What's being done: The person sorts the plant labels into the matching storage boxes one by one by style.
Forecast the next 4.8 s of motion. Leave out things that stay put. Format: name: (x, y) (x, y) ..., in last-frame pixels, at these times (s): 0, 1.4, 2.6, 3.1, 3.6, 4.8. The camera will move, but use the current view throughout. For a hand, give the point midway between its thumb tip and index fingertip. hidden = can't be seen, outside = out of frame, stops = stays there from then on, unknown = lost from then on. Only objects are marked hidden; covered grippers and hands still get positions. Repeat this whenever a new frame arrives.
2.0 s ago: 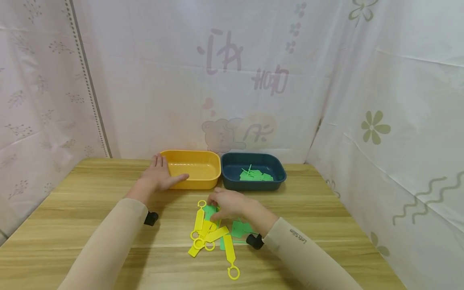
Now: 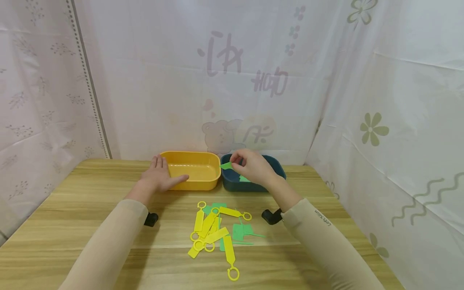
green T-shaped plant label: (238, 232) (238, 232) (238, 232) (236, 231) (236, 231) (237, 188)
right hand: (239, 165) (250, 177) (247, 231) (245, 231) (246, 232) (250, 186)

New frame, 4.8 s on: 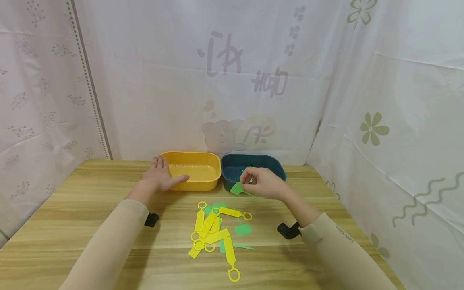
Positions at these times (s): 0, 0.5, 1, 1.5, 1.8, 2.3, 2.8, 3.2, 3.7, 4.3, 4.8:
green T-shaped plant label: (237, 188) (242, 168) (235, 179) stops
green T-shaped plant label: (223, 246) (223, 246) (223, 246) (223, 246) (223, 246) (223, 246) (223, 246) (222, 247) (222, 247) (218, 246) (212, 249)
yellow ring-top plant label: (230, 253) (230, 253) (230, 253) (230, 253) (230, 253) (230, 253) (230, 253) (230, 253) (228, 249) (226, 241) (224, 245)
right hand: (250, 187) (254, 167) (252, 170) (251, 175) (248, 186) (245, 210) (248, 241) (249, 247) (249, 246) (244, 245) (239, 245)

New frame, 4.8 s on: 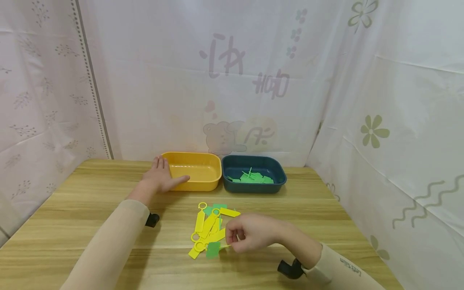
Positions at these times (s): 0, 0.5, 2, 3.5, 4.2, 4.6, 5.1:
green T-shaped plant label: (213, 250) (209, 236) (205, 237) (238, 173) (234, 175) stops
yellow ring-top plant label: (231, 213) (231, 213) (231, 213) (231, 213) (231, 213) (236, 211) (248, 210)
yellow ring-top plant label: (225, 246) (218, 242) (215, 251) stops
right hand: (240, 246) (236, 237) (231, 236) (258, 173) (238, 196) (241, 210) (257, 215)

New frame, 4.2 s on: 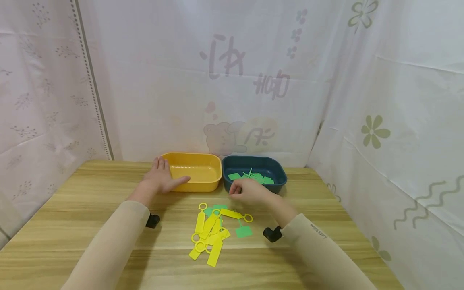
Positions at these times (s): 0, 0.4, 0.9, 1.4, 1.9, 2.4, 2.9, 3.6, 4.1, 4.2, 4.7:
green T-shaped plant label: (244, 231) (244, 231) (250, 229) (245, 227) (235, 224) (234, 210) (241, 183) (245, 178) hidden hidden hidden
yellow ring-top plant label: (233, 214) (236, 212) (248, 211) (251, 215) stops
right hand: (239, 197) (241, 211) (257, 216) (254, 227) (241, 224) (246, 209) (253, 186) (264, 168) (245, 181) (241, 184) (230, 209)

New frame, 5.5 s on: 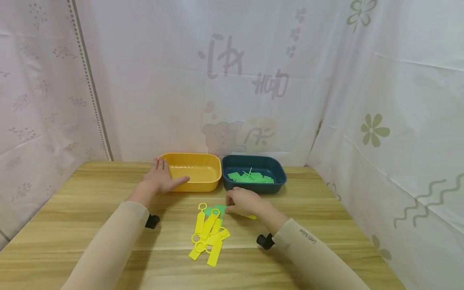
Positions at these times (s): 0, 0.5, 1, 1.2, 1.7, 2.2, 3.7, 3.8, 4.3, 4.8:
green T-shaped plant label: (221, 209) (231, 208) (231, 208) (230, 208) (231, 208) (231, 207) (234, 186) (236, 180) (253, 163) (263, 167)
right hand: (236, 210) (238, 212) (238, 213) (239, 213) (239, 213) (239, 213) (246, 189) (247, 182) (263, 166) (273, 163)

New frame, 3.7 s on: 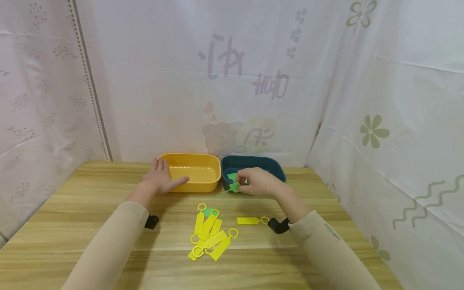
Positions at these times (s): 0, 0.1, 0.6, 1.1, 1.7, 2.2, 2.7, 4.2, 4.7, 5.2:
green T-shaped plant label: (234, 187) (236, 180) (253, 163) (263, 168) hidden hidden hidden hidden hidden hidden
green T-shaped plant label: (207, 212) (207, 212) (207, 212) (207, 212) (207, 212) (207, 212) (209, 212) (231, 213) (233, 212) (236, 213)
right hand: (246, 190) (246, 183) (263, 166) (273, 163) (250, 172) (226, 205) (227, 210) (238, 216) (240, 214) (242, 211)

